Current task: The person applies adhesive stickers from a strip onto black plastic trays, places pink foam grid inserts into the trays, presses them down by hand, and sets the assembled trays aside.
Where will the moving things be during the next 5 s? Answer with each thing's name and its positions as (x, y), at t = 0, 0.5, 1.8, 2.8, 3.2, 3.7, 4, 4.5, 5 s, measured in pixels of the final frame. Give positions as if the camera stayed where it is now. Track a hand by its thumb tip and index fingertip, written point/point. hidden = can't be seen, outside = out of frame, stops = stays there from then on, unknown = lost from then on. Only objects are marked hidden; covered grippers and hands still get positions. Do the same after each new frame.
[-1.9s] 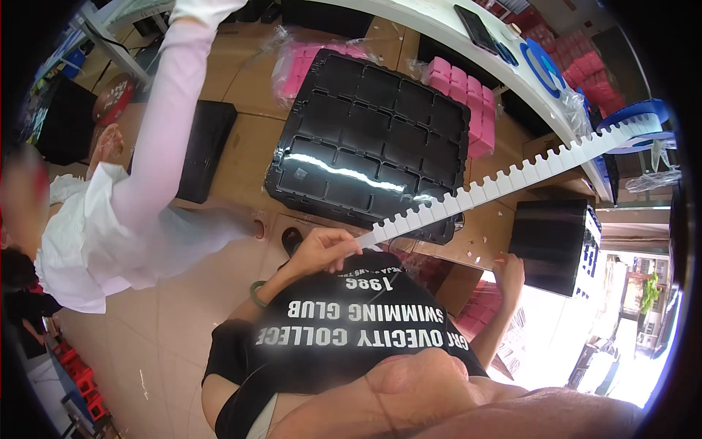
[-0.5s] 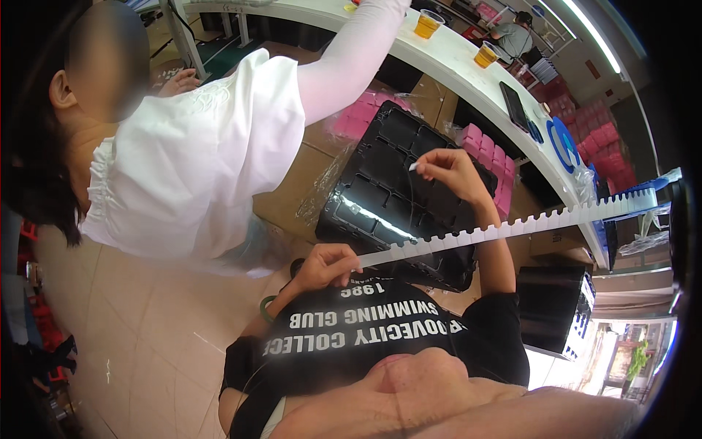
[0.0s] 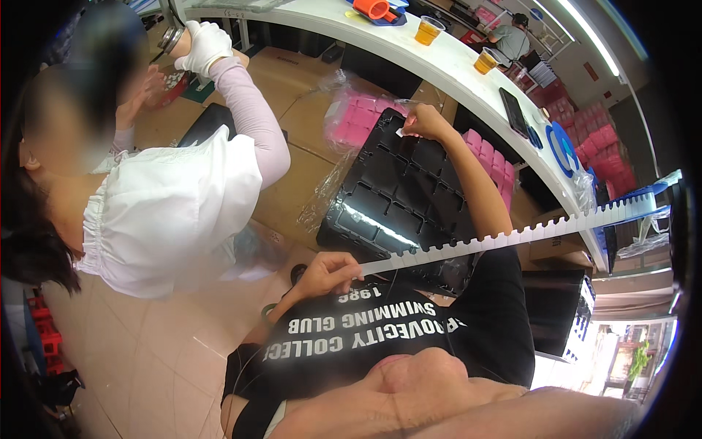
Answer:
white sticker strip: (499, 241) (480, 199) (472, 120) (474, 113) (481, 137) (561, 283) (561, 196) stops
small white sticker: (400, 133) (490, 264) hidden hidden hidden hidden hidden hidden hidden
left hand: (357, 270)/(359, 278) (356, 215)/(361, 230) (389, 142)/(384, 141) (391, 135)/(387, 134) (389, 140)/(389, 139) (340, 137)/(341, 133) (327, 142)/(327, 140) (352, 150)/(353, 143) (353, 146)/(356, 139)
right hand: (404, 131)/(410, 131) (498, 268)/(495, 263) (398, 125)/(409, 122) (397, 128)/(407, 122) (401, 139)/(405, 134) (529, 277)/(527, 271) (508, 342)/(511, 339) (495, 366)/(499, 362) (485, 349)/(486, 346)

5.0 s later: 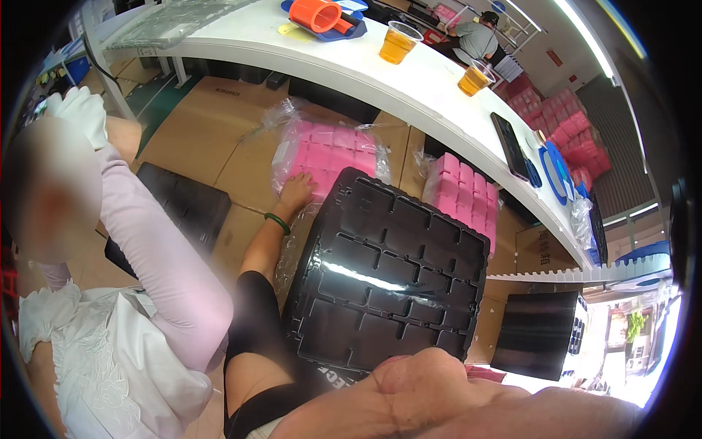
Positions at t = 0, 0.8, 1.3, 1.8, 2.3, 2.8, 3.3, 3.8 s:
pink foam grid insert: hidden hidden hidden (325, 157) (344, 152) (361, 135) (399, 145) (391, 148)
left hand: (311, 194)/(314, 185) (506, 40)/(488, 32) (445, 46)/(446, 46) (308, 183)/(308, 184) (337, 130)/(336, 121) (366, 96)/(365, 87) (391, 145)/(397, 139) (387, 110)/(391, 98)
right hand: (480, 391)/(481, 386) (472, 385)/(470, 382) (484, 359)/(483, 355) (471, 349)/(470, 346) (467, 356)/(466, 350) (464, 368)/(464, 363) (462, 375)/(460, 370) (461, 376)/(458, 372)

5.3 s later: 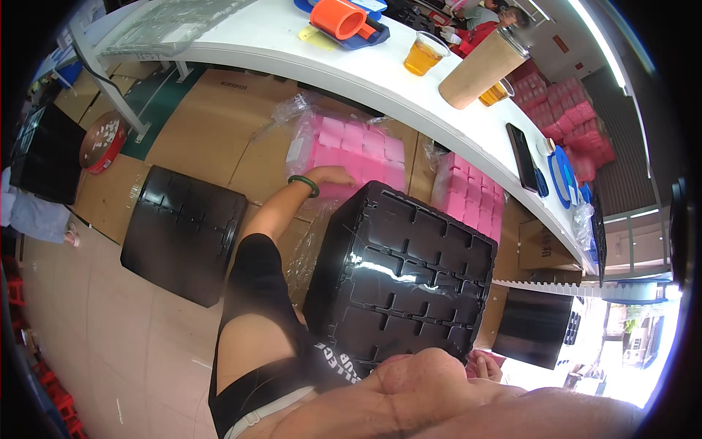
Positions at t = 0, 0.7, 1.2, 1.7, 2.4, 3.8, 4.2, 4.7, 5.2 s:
pink foam grid insert: (360, 156) (429, 184) (473, 236) (445, 269) (434, 287) (432, 288) (429, 276) stops
left hand: (356, 184)/(350, 186) (424, 176)/(426, 172) (416, 227)/(431, 223) (371, 285)/(380, 283) (357, 322)/(374, 318) (374, 342)/(395, 330) (395, 336)/(406, 327) (436, 326)/(445, 320) (421, 327)/(429, 319)
right hand: (481, 357)/(476, 352) (453, 206)/(468, 184) (496, 261)/(499, 251) (473, 313)/(476, 300) (465, 330)/(465, 318) (468, 335)/(466, 326) (453, 329)/(449, 323) (462, 328)/(460, 324) (455, 326)/(454, 322)

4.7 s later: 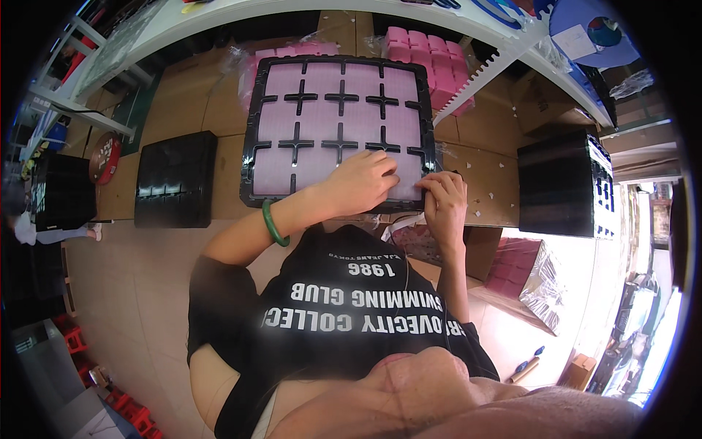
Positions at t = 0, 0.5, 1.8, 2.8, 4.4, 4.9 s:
left hand: (384, 191)/(395, 182) (359, 193)/(364, 179) (286, 86)/(288, 77) (286, 71)/(280, 66) (339, 218)/(348, 202) (267, 187)/(240, 154)
right hand: (429, 193)/(423, 187) (421, 194)/(414, 185) (417, 92)/(404, 85) (420, 83)/(425, 71) (416, 195)/(417, 187) (409, 190)/(436, 149)

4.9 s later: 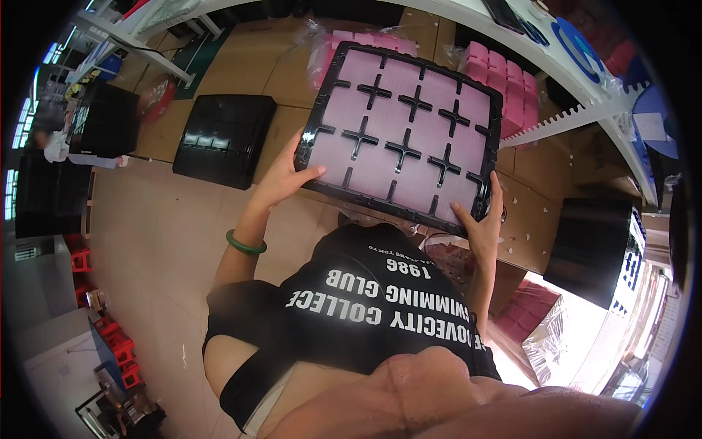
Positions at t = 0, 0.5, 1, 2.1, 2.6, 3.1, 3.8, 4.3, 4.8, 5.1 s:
white sticker strip: (559, 124) (559, 124) (559, 124) (559, 124) (556, 166) (538, 186) (537, 214) (536, 205) stops
black plastic tray: (408, 130) (409, 126) (267, 100) (232, 134) stops
pink foam grid insert: (408, 130) (409, 126) (249, 99) hidden hidden hidden hidden hidden hidden hidden
left hand: (320, 168)/(299, 128) (327, 159)/(318, 130) (129, 135)/(142, 111) (258, 162)/(253, 159) (448, 206)/(465, 166) (465, 240)/(470, 247) (448, 265)/(451, 267) (447, 261)/(451, 263) (442, 259)/(445, 261) (438, 253)/(441, 254)
right hand: (457, 209)/(493, 176) (451, 206)/(498, 170) (497, 201)/(521, 183) (529, 187)/(545, 173) (530, 155)/(528, 149) (484, 237)/(477, 224) (458, 184)/(459, 183) (451, 182)/(454, 181) (452, 183)/(453, 182) (459, 188)/(460, 185)

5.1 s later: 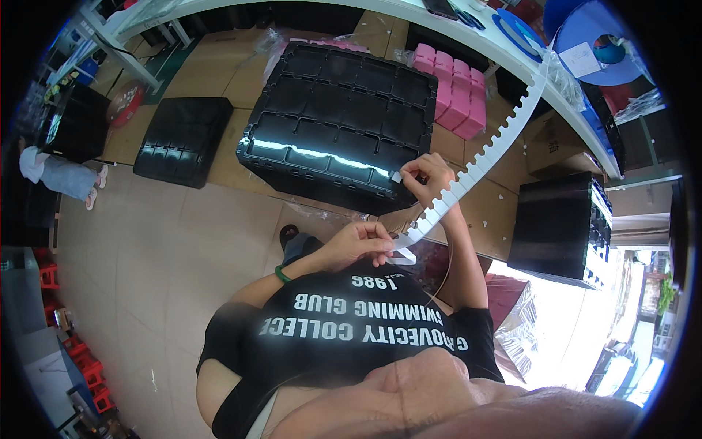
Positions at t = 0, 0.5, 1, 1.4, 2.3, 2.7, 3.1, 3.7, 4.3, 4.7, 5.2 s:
white sticker strip: (485, 164) (446, 134) (425, 136) (397, 136) (398, 139) (384, 136) (384, 122) (350, 113) (400, 106) (412, 102) (412, 112)
small white sticker: (396, 177) (422, 238) hidden hidden hidden hidden hidden hidden hidden hidden hidden
small white sticker: hidden hidden hidden (289, 147) (295, 149) (309, 163) hidden hidden hidden hidden hidden
small white sticker: hidden hidden hidden hidden hidden hidden hidden (313, 118) (326, 63) (323, 63) (336, 68)
left hand: (389, 244)/(393, 246) (353, 218)/(360, 227) (311, 218)/(312, 223) (293, 220)/(291, 224) (295, 222)/(294, 226) (292, 218)/(292, 222) (283, 198)/(284, 206) (260, 192)/(260, 198) (286, 190)/(282, 196) (286, 184)/(285, 190) (289, 197)/(285, 201)
right hand: (407, 177)/(409, 175) (433, 233)/(433, 229) (332, 201)/(330, 196) (291, 144)/(293, 139) (297, 138)/(302, 134) (322, 159)/(325, 156) (406, 234)/(412, 230) (318, 116)/(318, 116) (329, 57)/(332, 57) (325, 61)/(329, 61) (344, 68)/(346, 69)

